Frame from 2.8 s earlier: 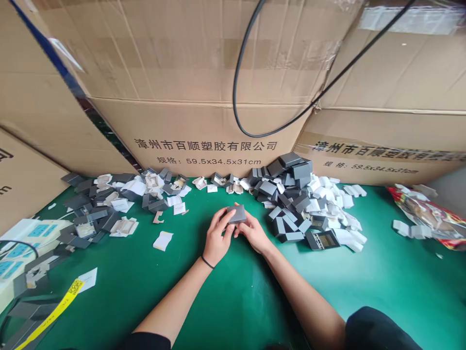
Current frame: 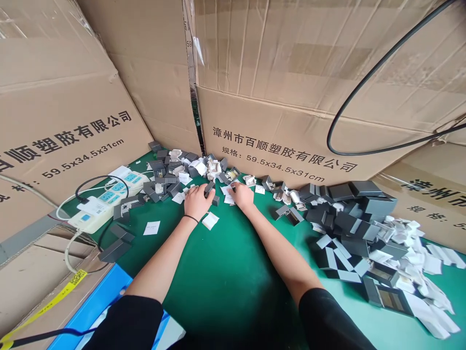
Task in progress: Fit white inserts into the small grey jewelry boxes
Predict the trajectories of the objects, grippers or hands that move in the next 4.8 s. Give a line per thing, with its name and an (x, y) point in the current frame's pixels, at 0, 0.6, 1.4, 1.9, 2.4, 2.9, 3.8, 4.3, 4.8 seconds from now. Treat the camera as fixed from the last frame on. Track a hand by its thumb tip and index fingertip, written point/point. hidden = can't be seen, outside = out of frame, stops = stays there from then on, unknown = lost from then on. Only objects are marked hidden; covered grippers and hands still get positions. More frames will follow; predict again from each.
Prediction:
grey jewelry box: (210, 192) (208, 186) (247, 213) stops
small white card: (226, 190) (243, 186) (259, 213) (249, 218) (248, 220) (247, 217) (246, 213) stops
left hand: (213, 191)/(208, 187) (203, 184)/(213, 181) (243, 207)/(245, 195) (246, 209)/(249, 201) (249, 224)/(251, 205) (253, 224)/(251, 206) (248, 220)/(248, 206) stops
right hand: (229, 190)/(231, 187) (246, 184)/(244, 188) (267, 210)/(262, 208) (258, 215)/(254, 216) (254, 217)/(249, 218) (252, 219)/(248, 216) (252, 218)/(248, 212) (250, 219)/(249, 214) (251, 218)/(246, 211)

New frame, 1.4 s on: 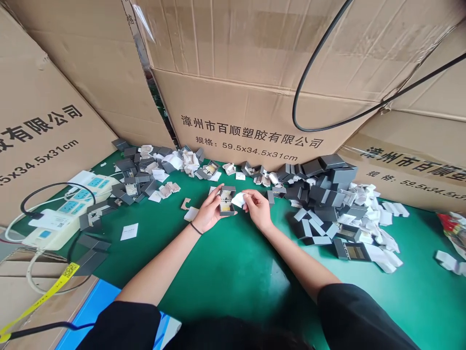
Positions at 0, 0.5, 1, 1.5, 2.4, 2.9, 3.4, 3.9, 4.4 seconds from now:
small white card: (238, 199) (229, 206) (229, 208) (228, 205) (227, 202) stops
left hand: (222, 197)/(224, 185) (226, 197)/(228, 190) (230, 211)/(231, 193) (234, 211)/(231, 194) (230, 208)/(229, 195) (232, 207)/(230, 195) stops
right hand: (246, 195)/(242, 194) (237, 201)/(234, 203) (234, 205)/(230, 206) (233, 206)/(229, 204) (232, 206)/(229, 200) (230, 206)/(230, 202) (232, 206)/(228, 200) (232, 206)/(228, 200) (227, 213)/(228, 209)

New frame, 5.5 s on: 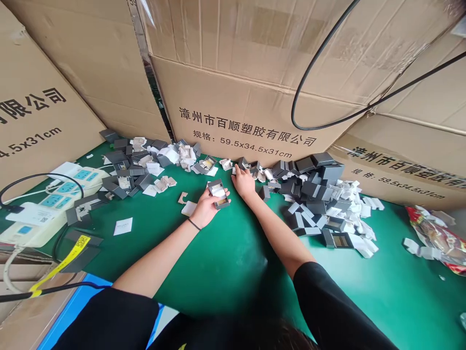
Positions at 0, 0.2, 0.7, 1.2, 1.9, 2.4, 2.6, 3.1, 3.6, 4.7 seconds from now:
grey jewelry box: (218, 194) (218, 194) (224, 196) (226, 195) (233, 198) (234, 200) (234, 200) (234, 201) (234, 201) (237, 204)
small white card: (217, 191) (219, 196) (224, 197) (226, 196) hidden hidden hidden hidden hidden hidden
small white card: (234, 170) (235, 175) (236, 189) (240, 188) (233, 199) (232, 199) (233, 199) (232, 199) (234, 199) (235, 204)
left hand: (221, 196)/(221, 185) (218, 193)/(221, 185) (219, 192)/(226, 186) (222, 193)/(227, 185) (228, 198)/(230, 189) (230, 198)/(232, 189) (231, 198)/(233, 190) (232, 200)/(234, 191) stops
right hand: (234, 175)/(234, 166) (235, 183)/(233, 177) (240, 192)/(238, 185) (245, 190)/(241, 188) (240, 195)/(235, 193) (239, 193)/(233, 191) (239, 192)/(234, 191) (239, 193)/(236, 194) (240, 192)/(236, 194) (237, 194)/(238, 189)

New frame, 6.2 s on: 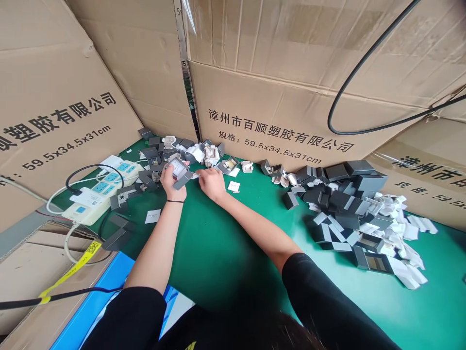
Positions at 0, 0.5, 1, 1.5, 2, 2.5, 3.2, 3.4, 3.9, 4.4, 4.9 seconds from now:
grey jewelry box: (179, 172) (236, 205) (246, 195) (242, 196) (244, 197) (245, 202) (241, 192) (241, 193) (244, 194) stops
small white card: (178, 168) (239, 198) (247, 192) (242, 191) (245, 193) (246, 197) hidden hidden hidden hidden hidden
folded white box insert: (195, 175) (252, 196) (263, 189) (256, 188) (258, 188) (260, 190) (265, 184) (263, 184) (257, 186) (253, 189) (256, 187)
left hand: (171, 165)/(178, 164) (239, 192)/(245, 187) (248, 187)/(252, 188) (241, 185)/(246, 184) (246, 187)/(250, 186) (248, 190)/(250, 191) (240, 187)/(239, 179) (243, 188)/(245, 183) (243, 200)/(247, 183) (246, 200)/(248, 179) (246, 194)/(245, 176)
right hand: (202, 177)/(197, 173) (254, 190)/(250, 190) (267, 189)/(264, 183) (255, 199)/(256, 183) (258, 197)/(257, 182) (257, 197)/(256, 183) (262, 192)/(263, 181) (261, 191)/(262, 181) (257, 195)/(258, 184) (254, 198)/(254, 186) (256, 194)/(255, 184)

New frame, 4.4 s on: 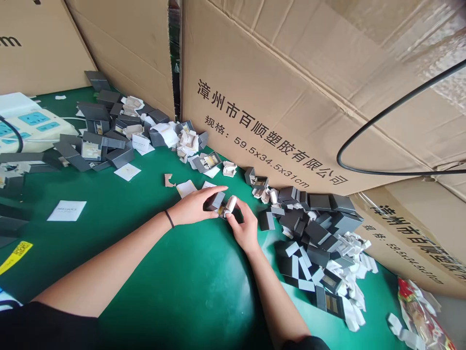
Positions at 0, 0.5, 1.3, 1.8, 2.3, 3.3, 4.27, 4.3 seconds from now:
left hand: (218, 213)/(227, 188) (220, 205)/(225, 183) (218, 201)/(225, 188) (217, 202)/(223, 190) (215, 201)/(227, 195) (217, 205)/(228, 193) (216, 209)/(226, 192) (216, 209)/(226, 192)

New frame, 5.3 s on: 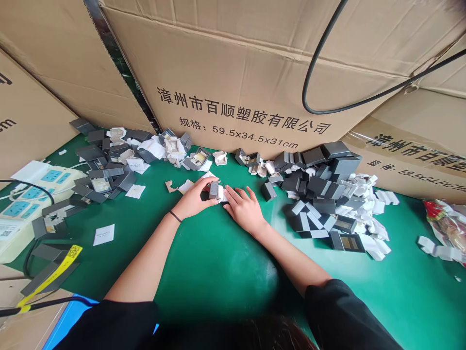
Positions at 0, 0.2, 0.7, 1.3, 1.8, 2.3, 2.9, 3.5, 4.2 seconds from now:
grey jewelry box: (216, 192) (218, 191) (217, 192) (215, 191) (215, 191) (215, 190) (215, 190) (222, 192) (229, 197)
folded white box insert: (221, 193) (223, 192) (224, 195) (220, 193) hidden hidden hidden (225, 193) (232, 204)
left hand: (217, 200)/(218, 180) (217, 199)/(218, 179) (219, 200)/(219, 179) (217, 201)/(219, 180) (218, 201)/(219, 180) (218, 201)/(219, 180) (219, 200)/(219, 180) (220, 199)/(217, 171) (229, 197)/(228, 193)
right hand: (226, 205)/(222, 192) (223, 201)/(224, 184) (225, 199)/(221, 193) (222, 200)/(219, 196) (222, 200)/(223, 198) (224, 199)/(223, 199) (224, 201)/(220, 198) (244, 186)/(236, 186) (236, 196)/(239, 201)

